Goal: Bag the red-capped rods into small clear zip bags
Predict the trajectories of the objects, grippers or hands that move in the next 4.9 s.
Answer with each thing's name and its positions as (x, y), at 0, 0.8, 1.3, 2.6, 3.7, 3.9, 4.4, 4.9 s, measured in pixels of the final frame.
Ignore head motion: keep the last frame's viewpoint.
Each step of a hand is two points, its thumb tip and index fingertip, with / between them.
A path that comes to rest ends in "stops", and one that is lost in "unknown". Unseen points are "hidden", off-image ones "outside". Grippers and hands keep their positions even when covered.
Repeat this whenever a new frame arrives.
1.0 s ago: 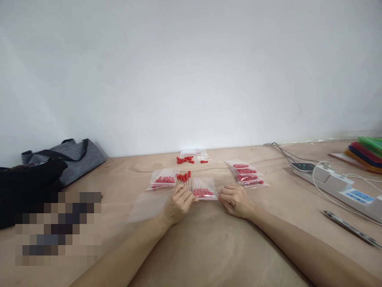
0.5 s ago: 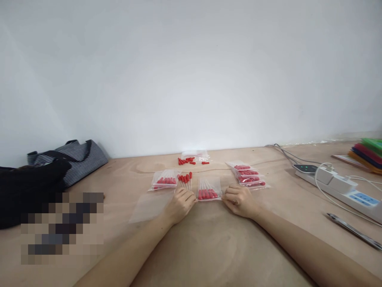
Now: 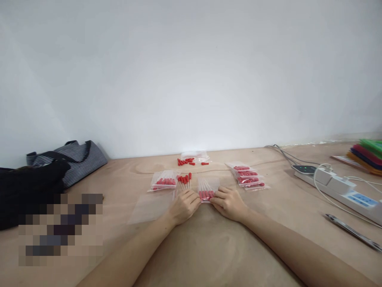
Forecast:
clear zip bag filled with red-capped rods: (207, 191) (200, 197) (146, 185) (143, 188) stops
clear zip bag with red seal line: (150, 209) (150, 209) (150, 209) (158, 206) (183, 213) (183, 213) stops
red-capped rod: hidden hidden hidden hidden hidden (227, 193) (218, 196) (211, 197)
bunch of red-capped rods: (185, 182) (185, 182) (185, 182) (185, 178) (213, 189) (209, 186) stops
left hand: (202, 201)/(201, 205) (195, 191)/(197, 185) (143, 183)/(143, 178) (161, 231)/(169, 215) (197, 228)/(199, 208) (197, 227)/(200, 206) stops
right hand: (212, 201)/(213, 205) (212, 213)/(209, 203) (217, 205)/(214, 203) (185, 182)/(185, 178) (223, 179)/(220, 180) (225, 177)/(224, 180) (228, 178)/(228, 181) (221, 184)/(224, 188)

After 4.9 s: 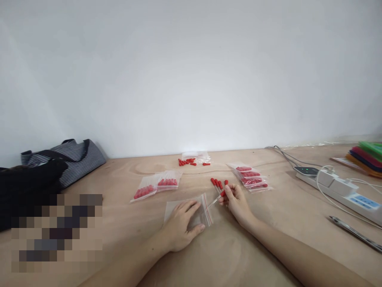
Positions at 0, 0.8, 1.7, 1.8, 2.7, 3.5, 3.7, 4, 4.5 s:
clear zip bag with red seal line: (189, 212) (190, 211) (196, 210) stops
red-capped rod: (217, 199) (199, 216) (196, 213) stops
red-capped rod: (227, 187) (227, 187) (227, 191) (226, 191) (223, 191) (196, 218) stops
left hand: (202, 227)/(202, 205) (205, 219)/(206, 203) (183, 226)/(190, 215) stops
right hand: (225, 185)/(227, 189) (206, 212)/(210, 208) (224, 180)/(223, 181) (225, 182)/(224, 184) (231, 178)/(233, 179) (207, 208)/(205, 209) (217, 190)/(217, 191) (219, 182)/(220, 182) (232, 180)/(230, 178)

